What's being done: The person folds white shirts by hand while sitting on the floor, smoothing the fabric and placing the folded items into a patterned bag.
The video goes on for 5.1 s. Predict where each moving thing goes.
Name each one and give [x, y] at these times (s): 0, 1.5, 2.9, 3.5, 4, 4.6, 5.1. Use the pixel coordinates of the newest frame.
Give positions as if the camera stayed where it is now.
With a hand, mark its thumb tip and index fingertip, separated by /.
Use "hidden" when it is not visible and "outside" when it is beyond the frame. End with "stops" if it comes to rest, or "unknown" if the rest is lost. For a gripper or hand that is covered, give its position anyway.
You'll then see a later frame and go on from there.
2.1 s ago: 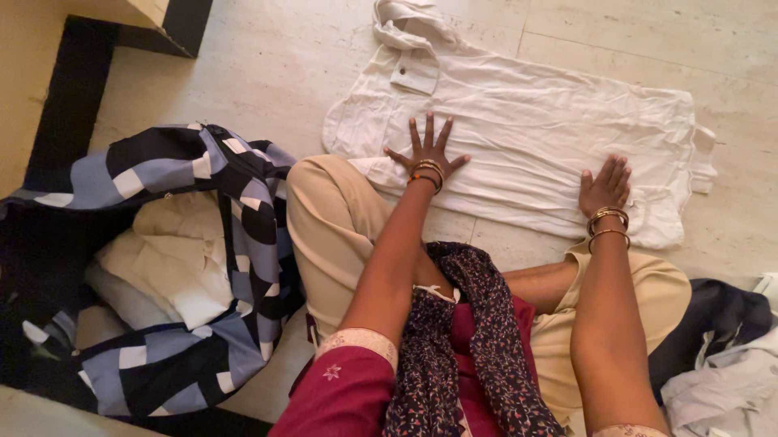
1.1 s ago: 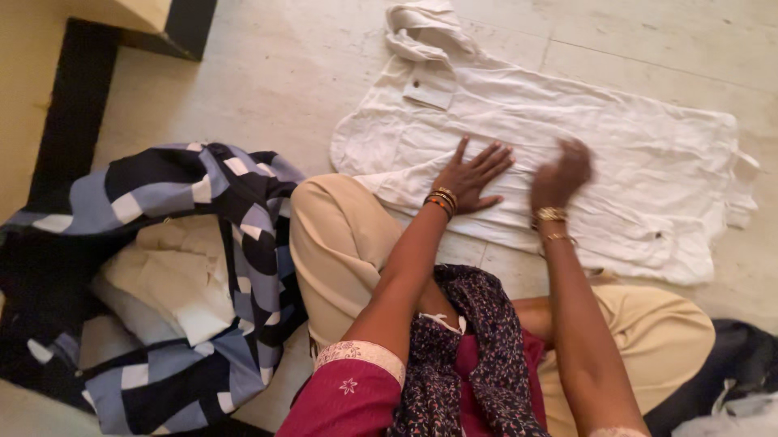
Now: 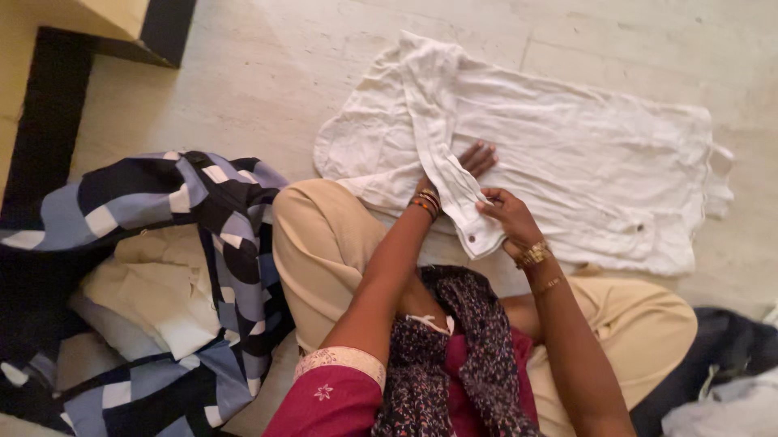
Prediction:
white button-up shirt: [520, 164] [517, 154] [517, 157] [500, 191] [508, 203] [527, 218] [513, 213]
left hand: [478, 191]/[493, 156] [455, 163]/[444, 158] [448, 152]/[440, 150] [217, 117]/[245, 97] [202, 195]/[226, 184] [424, 269]/[425, 246] [425, 181]/[422, 176]
right hand: [476, 204]/[475, 194] [558, 183]/[567, 163] [645, 129]/[645, 118] [684, 168]/[681, 165] [665, 209]/[674, 206] [541, 285]/[551, 226] [529, 280]/[538, 263]

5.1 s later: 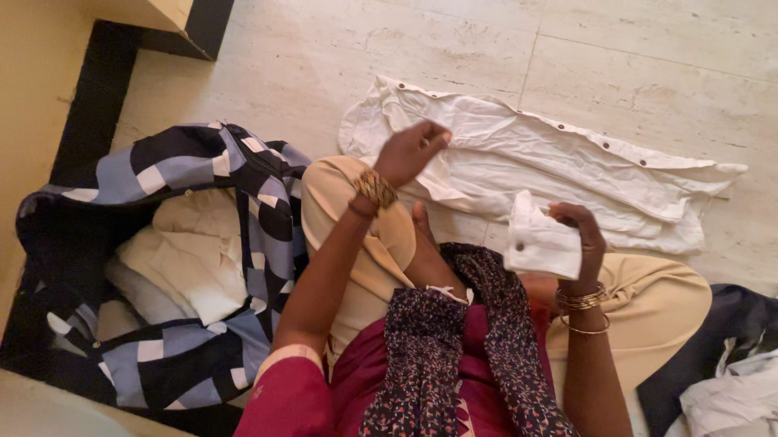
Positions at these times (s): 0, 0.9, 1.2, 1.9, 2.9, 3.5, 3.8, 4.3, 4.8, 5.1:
left hand: [448, 141]/[444, 141] [432, 133]/[422, 122] [429, 107]/[421, 110] [424, 104]/[414, 105] [420, 89]/[416, 82] [493, 150]/[487, 113] [492, 150]/[482, 112] [494, 145]/[475, 107] [496, 146]/[481, 110] [527, 221]/[558, 179]
right hand: [545, 227]/[553, 210] [627, 177]/[629, 178] [655, 173]/[669, 168] [654, 178]/[669, 166] [638, 190]/[647, 170] [498, 134]/[512, 108] [557, 147]/[577, 123] [602, 152]/[636, 132] stops

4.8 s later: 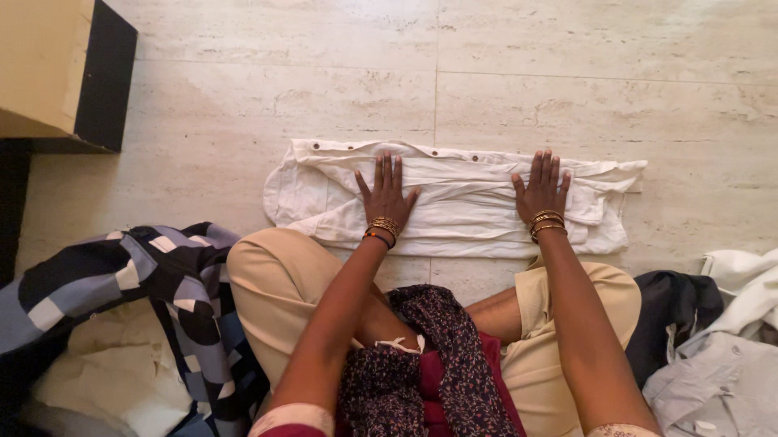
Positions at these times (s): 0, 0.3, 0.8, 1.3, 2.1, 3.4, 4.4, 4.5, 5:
left hand: [420, 187]/[397, 154] [458, 265]/[479, 220] [525, 373]/[571, 341] [485, 271]/[496, 236] [410, 193]/[406, 165] [418, 181]/[410, 148] [429, 207]/[427, 174] stops
right hand: [514, 176]/[541, 151] [515, 175]/[541, 150] [518, 182]/[545, 158] [502, 182]/[510, 164] [510, 177]/[536, 157] [517, 171]/[542, 151] [619, 170]/[644, 190] [604, 168]/[635, 187] [578, 180]/[600, 178]

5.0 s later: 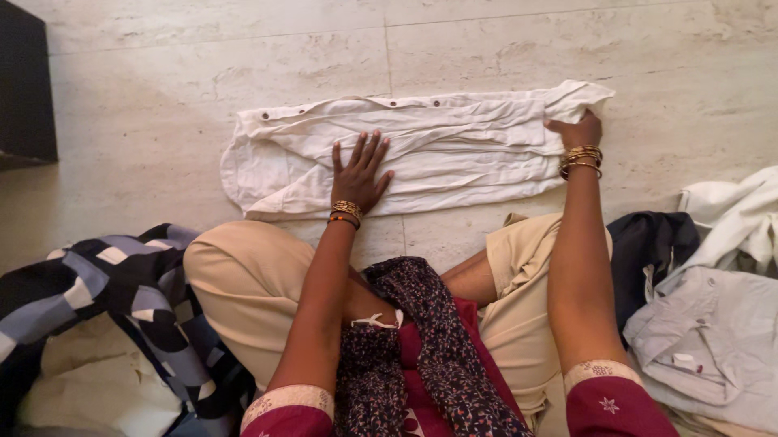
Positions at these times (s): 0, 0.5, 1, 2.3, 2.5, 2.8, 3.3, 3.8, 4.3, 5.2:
white button-up shirt: [413, 155] [412, 151] [356, 153] [353, 153] [354, 152] [353, 153] [353, 152] [350, 154] [350, 154] [377, 151]
left hand: [392, 171]/[386, 138] [385, 137]/[385, 117] [346, 121]/[371, 109] [376, 109]/[375, 117] [372, 113]/[369, 119] [365, 119]/[351, 112] [407, 142]/[386, 107] [385, 145]/[371, 113] [408, 142]/[399, 107] [271, 149]/[228, 144]
right hand: [545, 124]/[567, 118] [532, 103]/[558, 88] [445, 138]/[458, 118] [427, 156]/[448, 120] [428, 155]/[449, 120] [428, 155]/[448, 120] [430, 151]/[451, 117] [404, 139]/[409, 107] [421, 136]/[430, 105] [429, 148]/[438, 114]

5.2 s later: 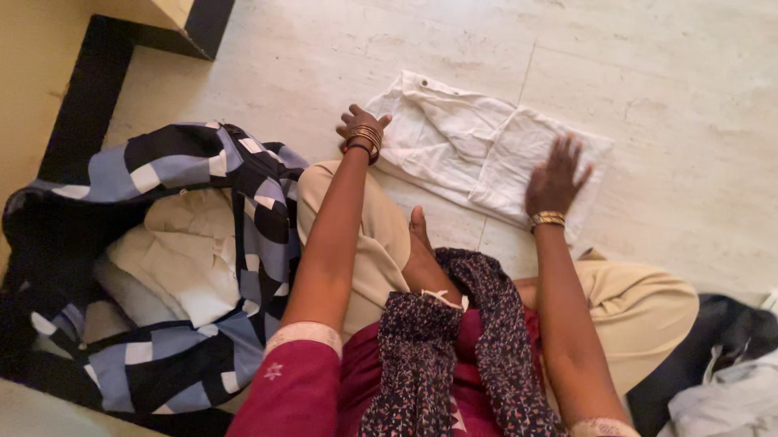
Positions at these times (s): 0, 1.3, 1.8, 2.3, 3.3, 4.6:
white button-up shirt: [480, 155] [550, 166] [548, 167] [543, 165] [532, 174] [534, 175]
left hand: [389, 121]/[354, 104] [539, 177]/[551, 154] [535, 183]/[545, 152] [532, 182]/[543, 151] [522, 163]/[522, 129] [519, 168]/[514, 133]
right hand: [539, 164]/[561, 136] [591, 177]/[603, 168] [613, 179]/[636, 166] [538, 152]/[555, 121] [529, 150]/[554, 125] [565, 166]/[597, 148]

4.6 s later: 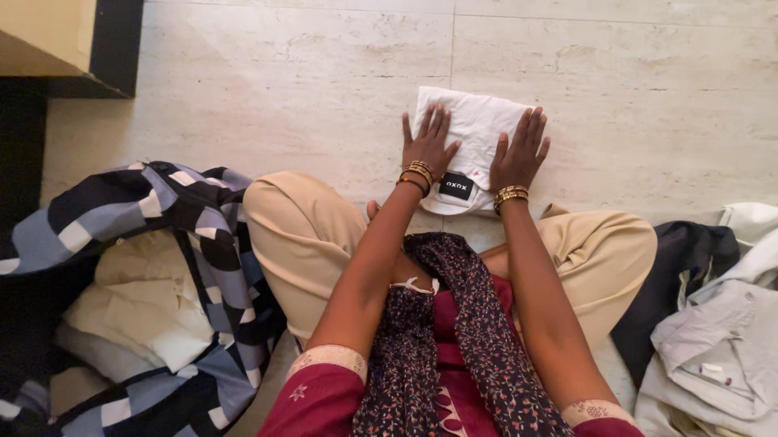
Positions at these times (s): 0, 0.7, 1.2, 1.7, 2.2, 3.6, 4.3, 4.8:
white button-up shirt: [474, 148] [470, 149] [456, 145] [425, 160] [452, 146] [453, 158] stops
left hand: [460, 143]/[448, 109] [403, 139]/[386, 144] [397, 128]/[397, 104] [421, 151]/[386, 126] [447, 140]/[430, 101] [418, 136]/[406, 141] [413, 134]/[404, 139] [391, 145]/[401, 141]
right hand: [502, 133]/[528, 109] [513, 152]/[538, 157] [471, 186]/[482, 201] [425, 150]/[424, 129] [469, 135]/[487, 122] [480, 149]/[485, 137] [477, 152]/[484, 130] [477, 165]/[475, 145]

